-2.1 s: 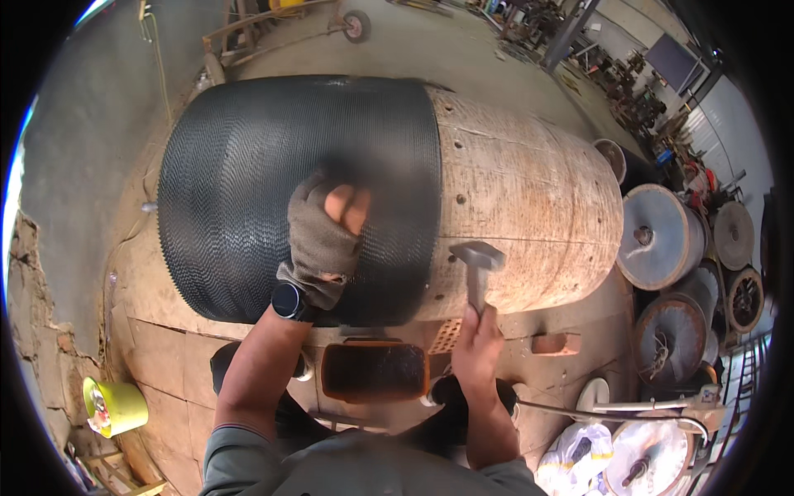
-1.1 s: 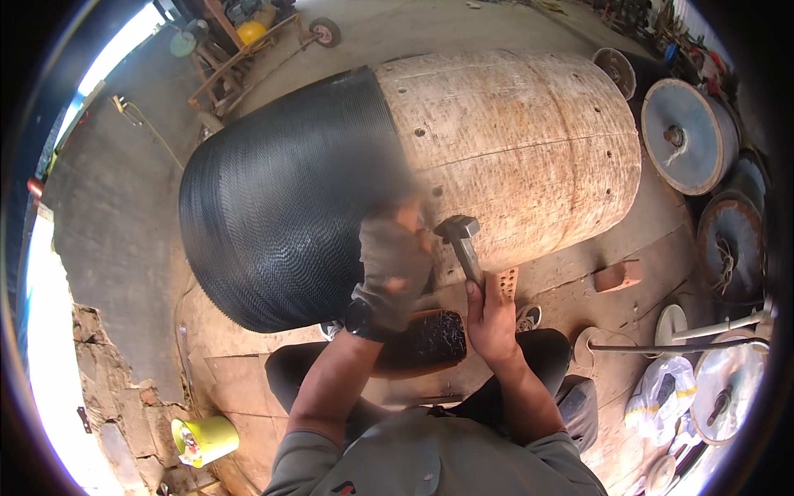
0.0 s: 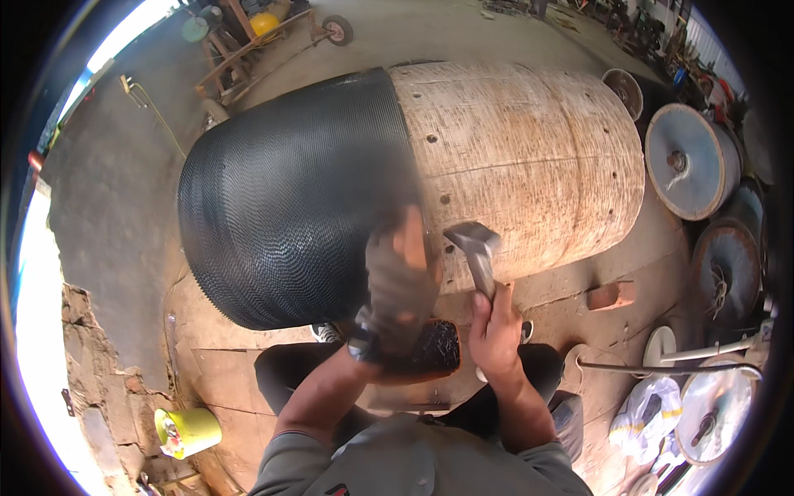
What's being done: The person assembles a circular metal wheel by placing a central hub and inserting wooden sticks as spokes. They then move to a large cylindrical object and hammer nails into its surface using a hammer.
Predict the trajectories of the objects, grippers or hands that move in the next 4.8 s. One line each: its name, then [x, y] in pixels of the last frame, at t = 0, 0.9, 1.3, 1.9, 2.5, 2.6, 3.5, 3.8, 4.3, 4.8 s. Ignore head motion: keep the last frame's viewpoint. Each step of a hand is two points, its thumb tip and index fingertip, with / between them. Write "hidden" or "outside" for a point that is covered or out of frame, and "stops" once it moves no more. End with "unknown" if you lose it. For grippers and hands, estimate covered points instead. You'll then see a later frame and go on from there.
steel hammer: [476, 254] [532, 285] [550, 295] [532, 284] [510, 263] [493, 250] [481, 257] [474, 258] [461, 246] [469, 246]
left hand: [430, 249]/[416, 216] [454, 350]/[457, 345] [337, 259]/[333, 257] [377, 208]/[382, 191] [368, 178]/[361, 173] [365, 167]/[352, 166] [415, 243]/[419, 210] [416, 243]/[420, 204] [421, 215]/[412, 210] [428, 231]/[418, 214]
right hand: [476, 291]/[485, 287] [486, 301]/[487, 300] [494, 301]/[494, 300] [488, 293]/[490, 296] [482, 292]/[490, 290] [479, 285]/[488, 280] [478, 292]/[484, 291] [475, 293]/[479, 295] [467, 290]/[475, 282] [475, 291]/[481, 288]

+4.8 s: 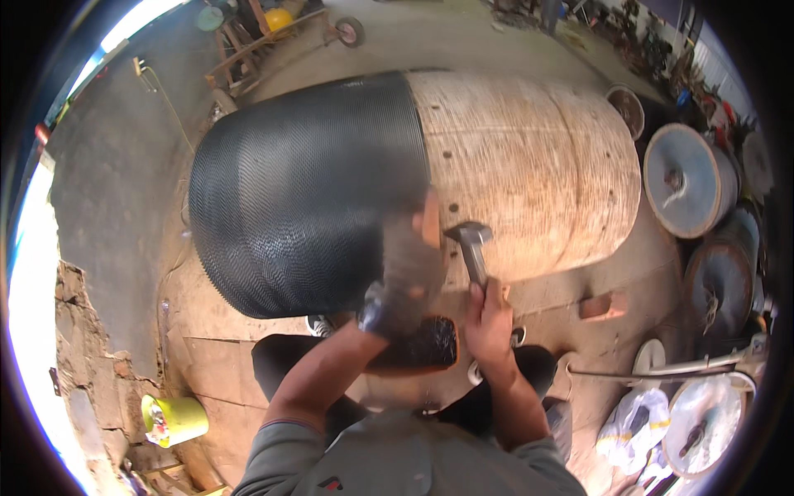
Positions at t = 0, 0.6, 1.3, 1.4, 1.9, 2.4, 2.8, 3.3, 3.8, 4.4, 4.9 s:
steel hammer: [471, 248] [492, 254] [544, 284] [470, 246] [516, 273] [482, 240] [477, 262] [465, 263] [467, 260] [484, 265] [471, 256]
left hand: [434, 232]/[426, 215] [446, 347]/[447, 340] [437, 312]/[428, 316] [410, 260]/[402, 246] [385, 212]/[391, 193] [365, 180]/[368, 159] [421, 256]/[434, 227] [441, 247]/[431, 204] [439, 313]/[431, 281] [459, 347]/[445, 336] [397, 213]/[398, 202]
right hand: [475, 291]/[481, 288] [478, 286]/[481, 288] [505, 304]/[499, 301] [476, 283]/[484, 292] [487, 293]/[490, 291] [480, 277]/[488, 277] [475, 300]/[482, 299] [467, 300]/[477, 291] [472, 296]/[480, 291] stops

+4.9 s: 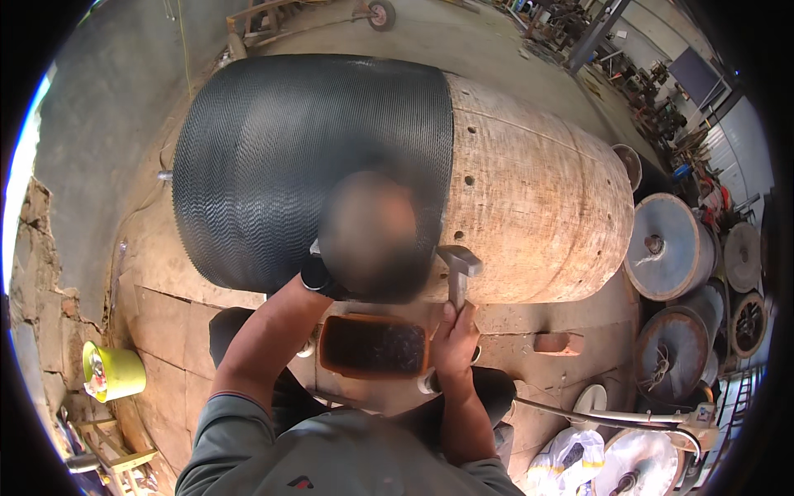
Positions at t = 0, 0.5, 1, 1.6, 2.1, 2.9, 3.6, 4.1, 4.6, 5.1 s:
steel hammer: [458, 273] [519, 355] [487, 286] [462, 272] [450, 279] [454, 273] [492, 307] [474, 282] [521, 349] [480, 283]
left hand: [400, 213]/[407, 203] [400, 221]/[416, 205] [401, 207]/[415, 190] [394, 182]/[412, 159] [403, 257]/[418, 225] [429, 234]/[421, 227] [418, 354]/[411, 358] [420, 355]/[421, 358] [412, 307]/[408, 293] [386, 218]/[399, 197]
right hand: [455, 314]/[461, 313] [471, 324]/[469, 319] [467, 317]/[466, 312] [452, 304]/[460, 304] [441, 317]/[449, 316] [447, 315]/[454, 312] [466, 319]/[471, 314] [463, 320]/[461, 328] [478, 333]/[477, 331] [459, 314]/[467, 312]

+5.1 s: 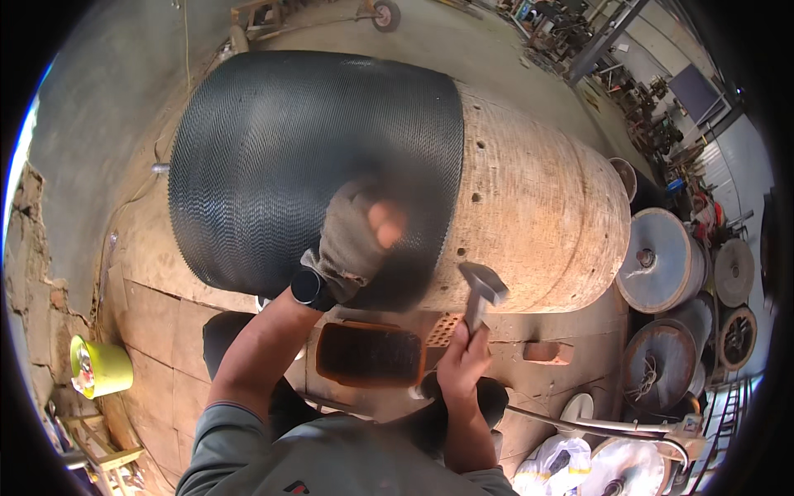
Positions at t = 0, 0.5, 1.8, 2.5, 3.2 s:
steel hammer: [479, 294] [469, 276] [448, 297] [466, 310] [452, 286]
large wooden cylinder half wrapped in dark toothed wire: [416, 184] [416, 185] [412, 199] stops
left hand: [390, 226]/[405, 206] [391, 213]/[406, 194] [436, 271]/[444, 232] [418, 277]/[415, 257] [411, 370]/[406, 364]
right hand: [457, 324]/[464, 322] [454, 312]/[466, 308] [437, 331]/[451, 322] [455, 336]/[463, 331] [447, 331]/[457, 323]

